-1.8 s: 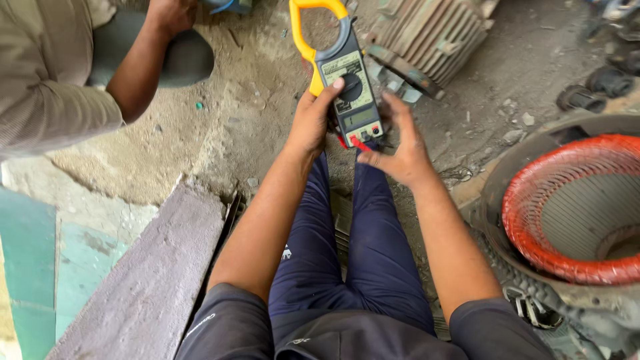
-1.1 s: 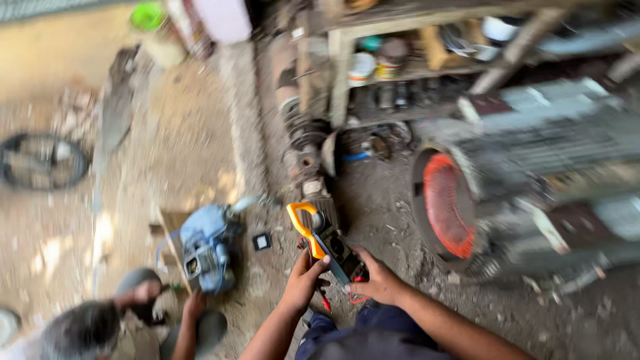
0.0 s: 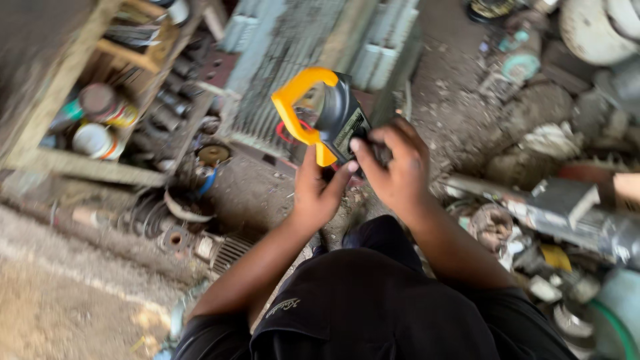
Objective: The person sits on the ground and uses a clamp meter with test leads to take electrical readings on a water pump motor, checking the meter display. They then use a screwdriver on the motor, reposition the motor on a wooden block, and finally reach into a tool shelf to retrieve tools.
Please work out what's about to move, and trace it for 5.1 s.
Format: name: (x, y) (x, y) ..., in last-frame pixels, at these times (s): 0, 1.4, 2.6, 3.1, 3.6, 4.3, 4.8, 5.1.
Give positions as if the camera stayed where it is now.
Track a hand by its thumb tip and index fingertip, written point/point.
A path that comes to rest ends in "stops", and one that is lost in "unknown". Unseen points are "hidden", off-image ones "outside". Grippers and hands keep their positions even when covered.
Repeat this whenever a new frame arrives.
yellow and grey clamp meter with test leads: (328, 118) outside outside outside outside outside outside outside
left hand: (354, 167)/(338, 139) outside outside outside outside outside outside outside
right hand: (354, 144)/(369, 142) outside outside outside outside outside outside outside

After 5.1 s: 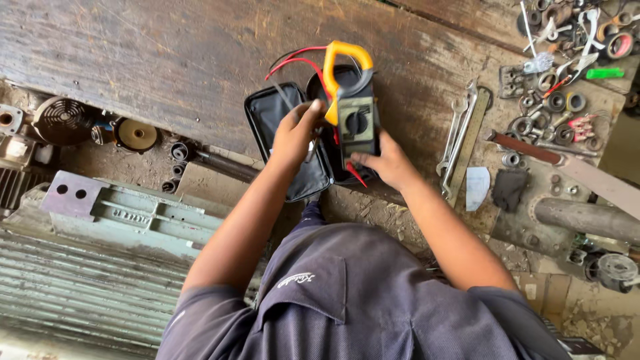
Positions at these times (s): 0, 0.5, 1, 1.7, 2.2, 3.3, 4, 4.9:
yellow and grey clamp meter with test leads: (355, 108) (338, 125) (397, 137) (397, 137) hidden hidden hidden hidden
black zippered meter case: (308, 135) (308, 135) (361, 127) (386, 310) hidden hidden hidden hidden
left hand: (316, 107)/(323, 110) (305, 148)/(281, 125) (354, 145)/(312, 118) outside outside outside outside outside
right hand: (352, 154)/(357, 126) (338, 175)/(358, 134) (376, 189)/(399, 153) outside outside outside outside outside

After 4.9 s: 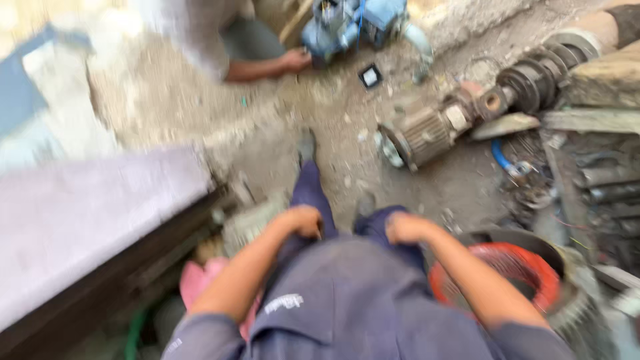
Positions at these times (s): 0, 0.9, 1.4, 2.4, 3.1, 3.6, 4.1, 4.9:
left hand: (317, 236)/(318, 231) (337, 79)/(335, 76) (340, 43)/(353, 51) (350, 60)/(347, 57) (352, 55)/(351, 54) (345, 70)/(345, 64) (372, 70)/(371, 65) (375, 92)/(376, 87)
right hand: (387, 241)/(388, 239) (331, 67)/(335, 66) (331, 82)/(332, 77) (338, 89)/(338, 86) unknown

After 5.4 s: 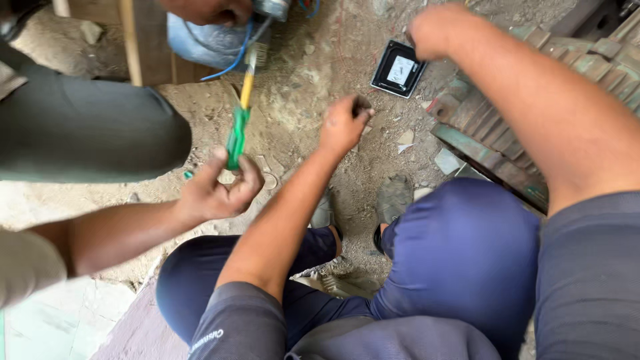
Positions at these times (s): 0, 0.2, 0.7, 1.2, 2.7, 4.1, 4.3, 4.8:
left hand: (374, 108)/(368, 100) (375, 140)/(362, 139) (331, 258)/(323, 247) (337, 266)/(325, 245) (339, 262)/(328, 243) (332, 267)/(324, 251) (332, 265)/(327, 251) (343, 238)/(331, 222)
right hand: (421, 55)/(417, 51) (405, 78)/(411, 65) (402, 102)/(410, 90) (401, 91)/(409, 78) (379, 55)/(368, 80) (420, 50)/(402, 49) (428, 53)/(440, 42) (500, 127)/(519, 100)

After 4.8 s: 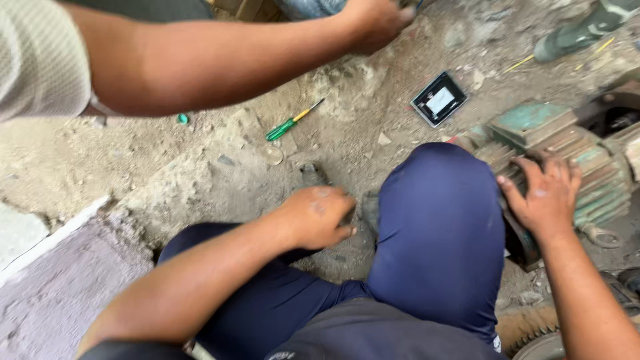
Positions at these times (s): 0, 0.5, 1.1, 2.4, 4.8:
blue water pump motor: (315, 8) (315, 8) (315, 8) outside outside
wooden block: (245, 9) (245, 9) (245, 9) (245, 9) outside
left hand: (350, 234)/(339, 215) (368, 193)/(354, 184) (359, 160)/(345, 144) (310, 226)/(303, 193) outside
right hand: (497, 179)/(517, 163) (496, 178)/(514, 164) (542, 118)/(570, 104) outside outside

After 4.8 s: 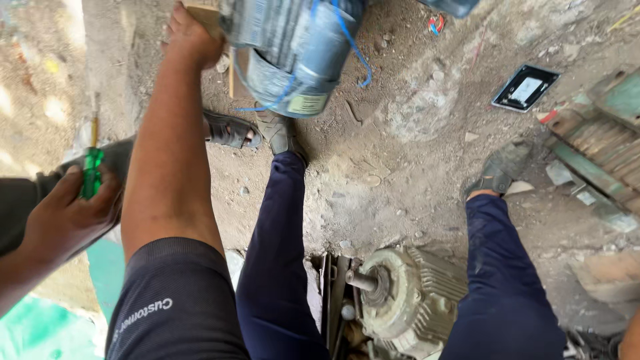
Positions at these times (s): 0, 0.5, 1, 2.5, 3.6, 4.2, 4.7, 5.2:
blue water pump motor: (305, 45) (224, 86) stops
wooden block: (222, 35) (292, 74) stops
green-handled screwdriver: (93, 155) (93, 155) (93, 155) (306, 110) (296, 97) (296, 97) (293, 100) (295, 106)
left hand: (224, 24)/outside (208, 135)/(163, 109) (198, 166)/(179, 158) (290, 70)/(296, 66) (295, 69)/(300, 67) (297, 67)/(304, 65) (310, 69)/(320, 75) (316, 74)/(319, 77)
right hand: (415, 86)/(463, 34) (293, 132)/(315, 91) unknown

